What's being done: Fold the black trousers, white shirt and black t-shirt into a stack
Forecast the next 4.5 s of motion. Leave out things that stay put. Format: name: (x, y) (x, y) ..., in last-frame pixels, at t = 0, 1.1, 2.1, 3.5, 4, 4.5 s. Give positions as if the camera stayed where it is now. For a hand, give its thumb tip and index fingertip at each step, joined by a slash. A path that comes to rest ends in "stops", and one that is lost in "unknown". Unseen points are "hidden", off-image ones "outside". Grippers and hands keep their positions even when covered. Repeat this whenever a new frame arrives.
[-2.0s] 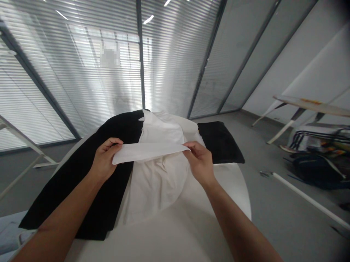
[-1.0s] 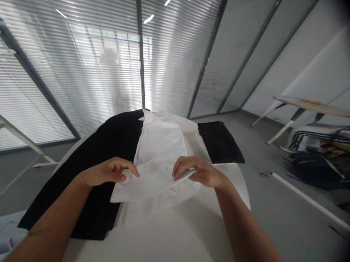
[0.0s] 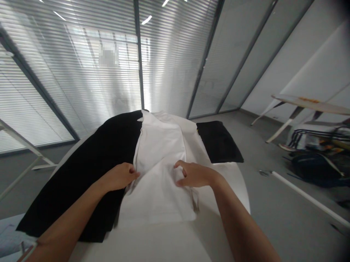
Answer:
white garment: (159, 166) (160, 166) (156, 156) (156, 163) (155, 170) (156, 171)
left hand: (141, 173)/(134, 179) (144, 171)/(146, 162) (128, 161)/(135, 145) (120, 170)/(128, 164) (123, 187)/(128, 193) (123, 188)/(133, 175)
right hand: (179, 183)/(175, 169) (182, 197)/(179, 181) (147, 215)/(143, 174) (188, 170)/(185, 173) (191, 211)/(180, 212) (190, 219)/(187, 218)

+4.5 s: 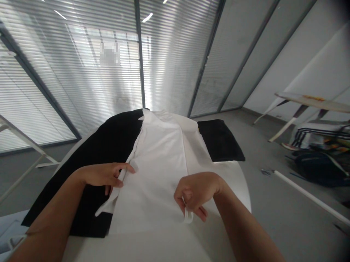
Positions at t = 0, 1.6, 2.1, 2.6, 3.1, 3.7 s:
left hand: (124, 185)/(135, 173) (132, 157)/(130, 160) unknown
right hand: (191, 216)/(188, 215) (161, 193)/(156, 192) (161, 199)/(158, 196) (165, 208)/(167, 203) (163, 219)/(160, 200) (166, 171)/(173, 173)

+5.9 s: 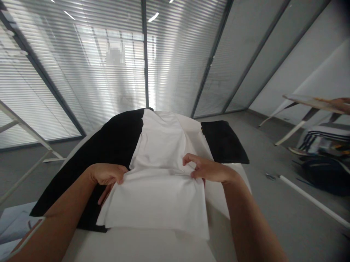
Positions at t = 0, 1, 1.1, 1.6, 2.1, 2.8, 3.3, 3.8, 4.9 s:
white garment: (159, 175) (159, 182) (159, 182) (160, 183) (161, 192) (161, 193) (162, 195) (163, 197) (164, 200)
right hand: (194, 178)/(182, 166) (181, 160)/(184, 159) (182, 160)/(184, 158) (187, 157)/(186, 153) (188, 165)/(187, 164) (187, 156)/(187, 156) (186, 155)/(188, 152) (186, 156)/(188, 153) (184, 151)/(186, 145)

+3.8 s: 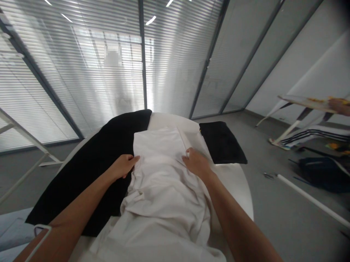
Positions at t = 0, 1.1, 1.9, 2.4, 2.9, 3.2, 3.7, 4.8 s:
left hand: (141, 158)/(134, 167) (141, 153)/(134, 161) (147, 148)/(143, 148) (143, 147)/(143, 145) (144, 143)/(144, 141) (145, 144)/(145, 141) (144, 143)/(145, 138) (135, 148)/(136, 149)
right hand: (185, 158)/(187, 154) (184, 153)/(185, 146) (187, 148)/(186, 140) (193, 145)/(194, 137) (190, 145)/(189, 139) (188, 146)/(189, 139) (184, 147)/(185, 140) (192, 148)/(193, 148)

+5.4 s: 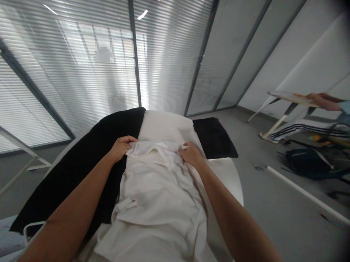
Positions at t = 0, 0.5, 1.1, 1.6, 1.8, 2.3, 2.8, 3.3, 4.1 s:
left hand: (132, 147)/(137, 142) (132, 148)/(136, 142) (131, 149)/(137, 142) (145, 149)/(146, 146) (150, 151)/(152, 144) (148, 152)/(151, 144) (150, 157)/(158, 148) (135, 146)/(132, 142) (136, 146)/(133, 144)
right hand: (180, 150)/(184, 145) (178, 152)/(180, 145) (182, 148)/(180, 142) (172, 153)/(172, 143) (166, 158)/(163, 148) (170, 153)/(166, 148) (176, 150)/(178, 142) (181, 146)/(177, 142) (183, 146)/(178, 140)

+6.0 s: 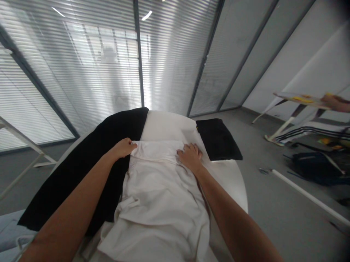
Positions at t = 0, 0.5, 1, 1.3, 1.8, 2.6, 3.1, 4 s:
left hand: (137, 146)/(134, 146) (137, 145)/(134, 142) (135, 144)/(133, 140) (135, 140)/(132, 137) (132, 137)/(125, 133) (135, 138)/(133, 136) (140, 145)/(136, 147) (142, 140)/(142, 137)
right hand: (180, 151)/(183, 147) (184, 147)/(181, 142) (187, 148)/(185, 142) (187, 145)/(187, 138) (189, 145)/(186, 141) (189, 147)/(182, 143) (184, 149)/(180, 144) (187, 145)/(184, 143)

